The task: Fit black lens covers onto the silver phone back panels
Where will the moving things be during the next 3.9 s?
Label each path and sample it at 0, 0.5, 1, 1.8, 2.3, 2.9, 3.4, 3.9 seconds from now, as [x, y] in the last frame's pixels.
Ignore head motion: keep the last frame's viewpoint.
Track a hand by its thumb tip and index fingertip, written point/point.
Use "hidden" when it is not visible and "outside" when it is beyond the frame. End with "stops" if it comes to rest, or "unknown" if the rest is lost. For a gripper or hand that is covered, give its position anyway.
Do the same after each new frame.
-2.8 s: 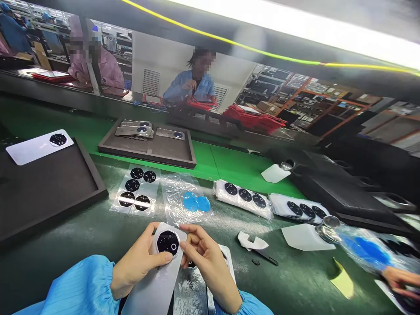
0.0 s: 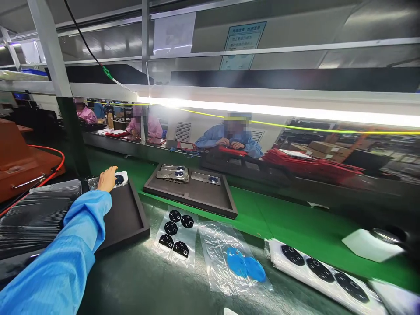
silver phone back panel: outside outside outside outside outside [154, 310] [152, 269] [154, 270]
round black lens cover: [181, 249] [181, 249] [181, 249] [181, 249] [182, 248] [181, 251] [183, 254] [185, 257]
left hand: [121, 177]/[118, 171] [129, 171]/[123, 166] [200, 302]/[216, 272] outside/[196, 299] outside/[174, 288] outside/[175, 283] [161, 250]/[158, 237] [163, 251]/[160, 238]

